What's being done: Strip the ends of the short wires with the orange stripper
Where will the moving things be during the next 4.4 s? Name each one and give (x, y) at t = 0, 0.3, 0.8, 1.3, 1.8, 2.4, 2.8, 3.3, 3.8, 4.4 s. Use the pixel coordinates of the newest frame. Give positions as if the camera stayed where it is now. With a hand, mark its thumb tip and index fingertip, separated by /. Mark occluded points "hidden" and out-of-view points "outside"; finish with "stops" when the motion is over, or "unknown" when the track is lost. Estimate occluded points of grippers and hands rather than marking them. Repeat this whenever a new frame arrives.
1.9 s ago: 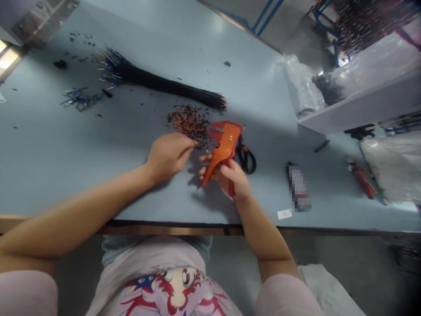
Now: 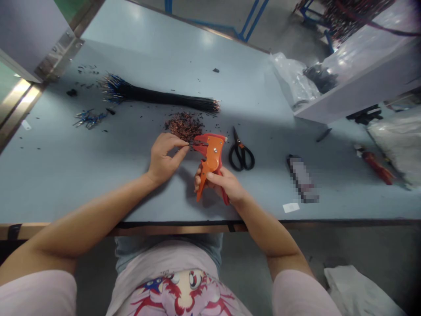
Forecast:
orange wire stripper: (212, 160) (210, 161) (210, 162) (211, 163) (211, 160) (215, 153) (194, 172) (192, 180) stops
short wire: (191, 144) (190, 144) (191, 145) (192, 145) (191, 144) (183, 137) (158, 114) (202, 157) (200, 160) (178, 134)
left hand: (187, 147)/(187, 148) (187, 145)/(186, 148) (188, 147)/(188, 149) (189, 148)/(189, 149) (186, 145)/(186, 148) (180, 138)/(180, 141) (154, 115)/(153, 123) (194, 160)/(194, 159) (191, 161)/(192, 162) (178, 135)/(177, 136)
right hand: (207, 174)/(199, 172) (206, 176)/(199, 174) (205, 175)/(200, 176) (204, 175)/(205, 182) (210, 167)/(205, 175) (229, 149)/(206, 162) (202, 182)/(199, 164) (209, 167)/(213, 152) (222, 162)/(216, 162) (213, 161)/(215, 139)

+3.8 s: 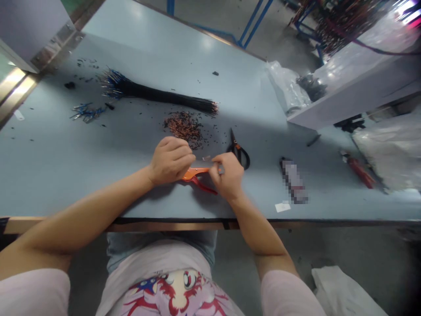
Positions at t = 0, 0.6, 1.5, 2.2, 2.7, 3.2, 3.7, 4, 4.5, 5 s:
orange wire stripper: (193, 175) (193, 175) (216, 150) (206, 153) (208, 155) (209, 159) (210, 159) (211, 160) (211, 160) (216, 150)
short wire: (198, 158) (177, 132) (175, 126) (197, 151) (200, 156) (202, 159) (202, 159) (203, 160) (202, 161) (190, 148)
left hand: (190, 158)/(191, 160) (177, 133)/(176, 134) (176, 126)/(173, 127) (195, 152)/(195, 152) (199, 157)/(201, 155) (201, 160)/(203, 160) (201, 161)/(203, 160) (200, 162)/(204, 161) (201, 163)/(203, 160) (187, 150)/(189, 150)
right hand: (219, 161)/(214, 160) (210, 159)/(213, 139) (214, 155)/(210, 150) (211, 166)/(201, 161) (216, 171)/(200, 166) (218, 164)/(201, 169) (217, 165)/(201, 169) (216, 168)/(203, 170) (213, 169)/(205, 172) (221, 147)/(207, 155)

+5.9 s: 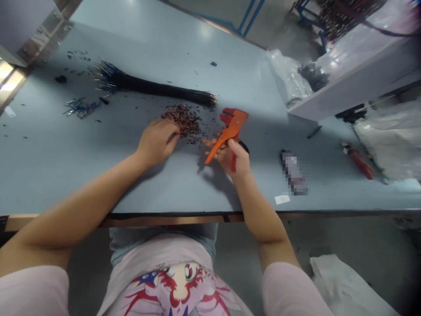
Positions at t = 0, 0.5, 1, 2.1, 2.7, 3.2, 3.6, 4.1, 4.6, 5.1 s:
orange wire stripper: (229, 134) (234, 134) (173, 173) (177, 173) stops
black scissors: (243, 146) (243, 146) (243, 146) (269, 141) (218, 136) (267, 146) (229, 135) (263, 134) stops
short wire: (180, 133) (179, 134) hidden hidden (125, 100) (126, 99) (127, 101) (129, 103) stops
left hand: (178, 136)/(180, 135) (177, 136)/(178, 134) (104, 100)/(112, 103) unknown
right hand: (229, 138)/(221, 137) (238, 132)/(228, 134) (175, 187)/(179, 167) (265, 148)/(271, 144) (225, 143)/(226, 137) (271, 152)/(271, 150) (233, 144)/(235, 138) (264, 139)/(269, 138) (212, 124)/(221, 116) (208, 125)/(221, 121)

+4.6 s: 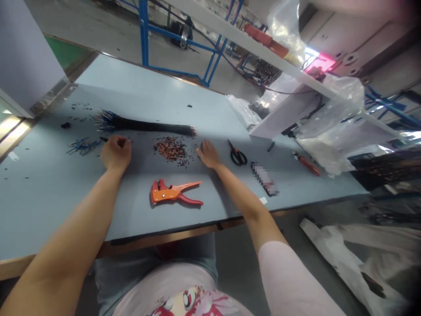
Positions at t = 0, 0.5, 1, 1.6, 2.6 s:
left hand: (127, 142)/(126, 141) (128, 143)/(127, 142) (127, 143)/(126, 142) (135, 151)/(135, 150) (144, 155)/(146, 158)
right hand: (196, 149)/(202, 142) (193, 150)/(202, 146) (214, 150)/(216, 146) (219, 170)/(220, 167) (228, 154)/(232, 156)

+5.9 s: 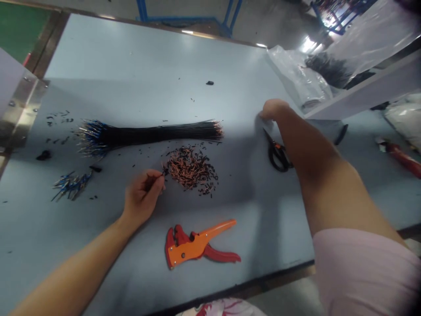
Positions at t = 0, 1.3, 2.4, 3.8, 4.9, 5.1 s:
short wire: (162, 175) (168, 162) (191, 188) (191, 189) (188, 185) (167, 170)
left hand: (162, 179)/(161, 178) (165, 165)/(165, 161) (186, 191)/(189, 192) (184, 192)/(187, 193) (181, 187)/(183, 187) (164, 175)/(162, 164)
right hand: (256, 108)/(266, 115) (263, 115)/(263, 120) (200, 188)/(197, 186) (202, 189)/(200, 185) (200, 181)/(198, 182) (208, 166)/(202, 162)

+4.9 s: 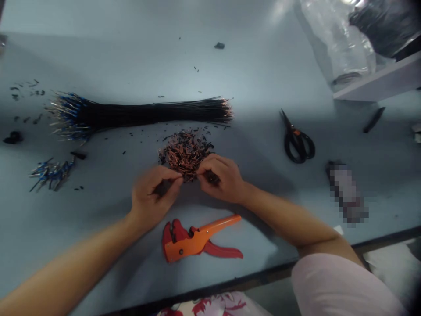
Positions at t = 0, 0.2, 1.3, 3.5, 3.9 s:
short wire: (187, 177) (162, 158) hidden hidden hidden
left hand: (179, 180)/(181, 180) (158, 165)/(155, 152) (176, 170)/(175, 152) unknown
right hand: (202, 173)/(200, 175) (212, 155)/(204, 150) (191, 203)/(184, 189) (197, 177)/(193, 157) (217, 178)/(197, 171)

